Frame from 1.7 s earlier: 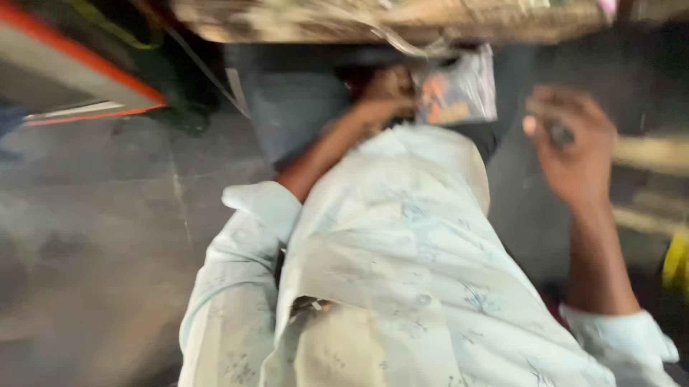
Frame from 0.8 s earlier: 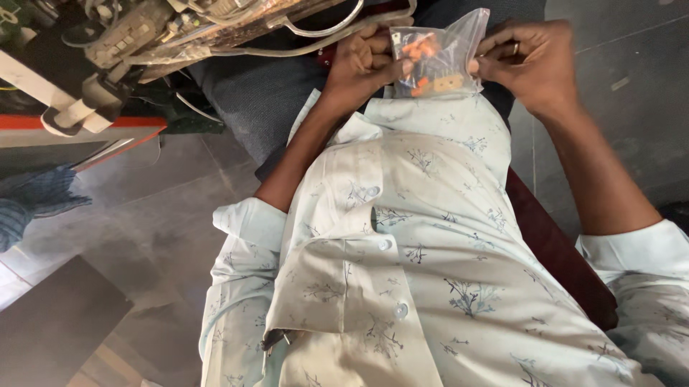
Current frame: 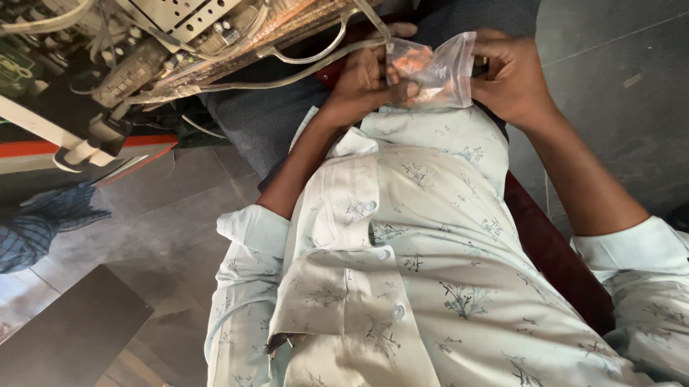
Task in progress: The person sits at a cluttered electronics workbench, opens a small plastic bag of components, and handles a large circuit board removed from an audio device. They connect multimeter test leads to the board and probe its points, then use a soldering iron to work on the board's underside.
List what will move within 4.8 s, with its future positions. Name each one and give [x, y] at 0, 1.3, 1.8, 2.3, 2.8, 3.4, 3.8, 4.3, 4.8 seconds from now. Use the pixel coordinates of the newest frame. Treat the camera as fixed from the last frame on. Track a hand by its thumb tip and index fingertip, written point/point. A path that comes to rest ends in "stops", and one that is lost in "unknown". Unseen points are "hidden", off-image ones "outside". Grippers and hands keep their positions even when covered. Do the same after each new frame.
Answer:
clear plastic bag of components: [431, 72] [417, 49] [434, 40] [446, 54] [435, 66] [440, 66] [445, 59] stops
small dark capacitor: hidden [453, 48] [505, 24] [506, 44] [497, 51] hidden hidden hidden hidden
left hand: [411, 92]/[407, 32] [391, 51]/[398, 43] [402, 71]/[408, 41] [413, 65]/[394, 60] [417, 71]/[407, 59] [415, 75]/[416, 52] [409, 55]/[412, 37] [411, 62]/[413, 41] [419, 58]/[421, 47]
right hand: [446, 84]/[447, 64] [467, 50]/[463, 35] [514, 26]/[507, 13] [469, 50]/[475, 47] [463, 57]/[472, 60] [469, 50]/[475, 53] [474, 44]/[478, 45] [473, 44]/[478, 46] [478, 46]/[486, 46]

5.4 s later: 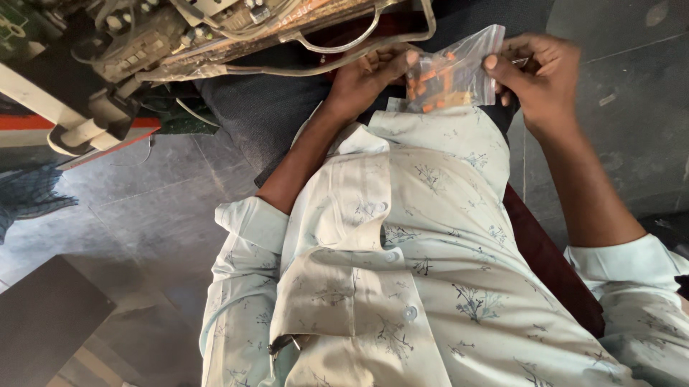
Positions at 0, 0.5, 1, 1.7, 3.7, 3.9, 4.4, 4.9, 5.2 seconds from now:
small dark capacitor: hidden hidden hidden hidden hidden hidden [412, 41] [396, 31] [379, 35]
left hand: [409, 60]/[415, 53] [413, 54]/[421, 44] [421, 73]/[427, 54] [416, 92]/[428, 41] [424, 66]/[436, 25] [430, 68]/[438, 35] [407, 46]/[408, 35] [388, 38]/[386, 36] [375, 41]/[375, 37]

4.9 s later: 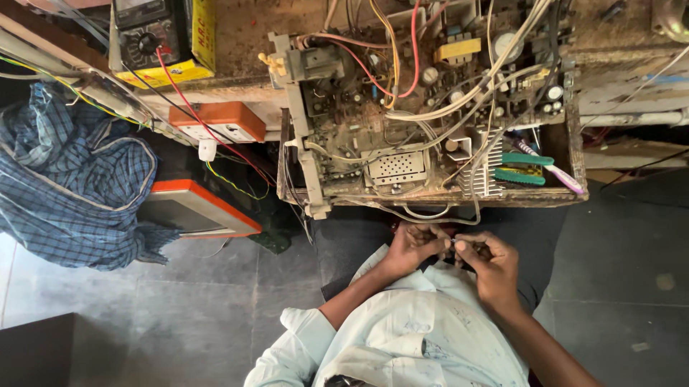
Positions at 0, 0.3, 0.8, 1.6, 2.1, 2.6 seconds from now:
small dark capacitor: [452, 242] [442, 241] [465, 273] [485, 274] [468, 267] [488, 238]
left hand: [446, 244]/[445, 242] [438, 243]/[439, 241] [442, 267]/[446, 267] [473, 277]/[475, 275] [449, 265]/[453, 269] [421, 255]/[419, 253]
right hand: [459, 246]/[457, 242] [449, 247]/[449, 237] [475, 272]/[476, 261] [497, 276]/[500, 265] [483, 268]/[486, 264] [495, 234]/[502, 222]

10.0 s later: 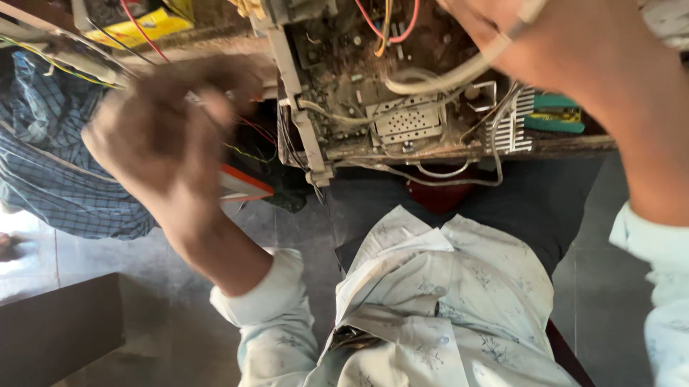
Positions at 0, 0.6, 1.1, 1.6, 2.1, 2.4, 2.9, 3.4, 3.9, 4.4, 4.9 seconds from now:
large dusty circuit board: [415, 65] [437, 50] [440, 48] [446, 41] [450, 93] [487, 126] [512, 105] [518, 83] [521, 15] outside outside
left hand: [239, 97]/[233, 74] [261, 32]/outside [274, 35]/outside [282, 42]/outside [266, 96]/[260, 30] [273, 101]/[265, 76] [290, 99]/[290, 96] [296, 103]/[300, 104] [277, 76]/[279, 83] [274, 88]/[280, 57] [374, 103]/[370, 57]

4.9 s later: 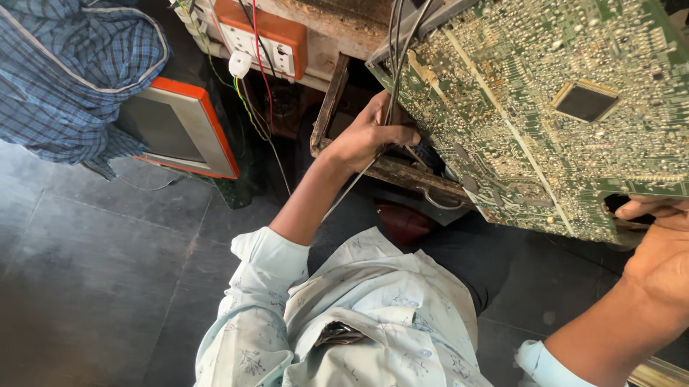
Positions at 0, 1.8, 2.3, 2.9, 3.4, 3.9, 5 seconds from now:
large dusty circuit board: [549, 116] [434, 98] [532, 122] [512, 133] [426, 94] [499, 145] [509, 116]
left hand: [412, 136]/[416, 101] [428, 113]/[429, 83] [424, 134]/[418, 120] [401, 148]/[404, 118] [371, 145]/[368, 101] [417, 138]/[409, 91] [438, 126]/[433, 84]

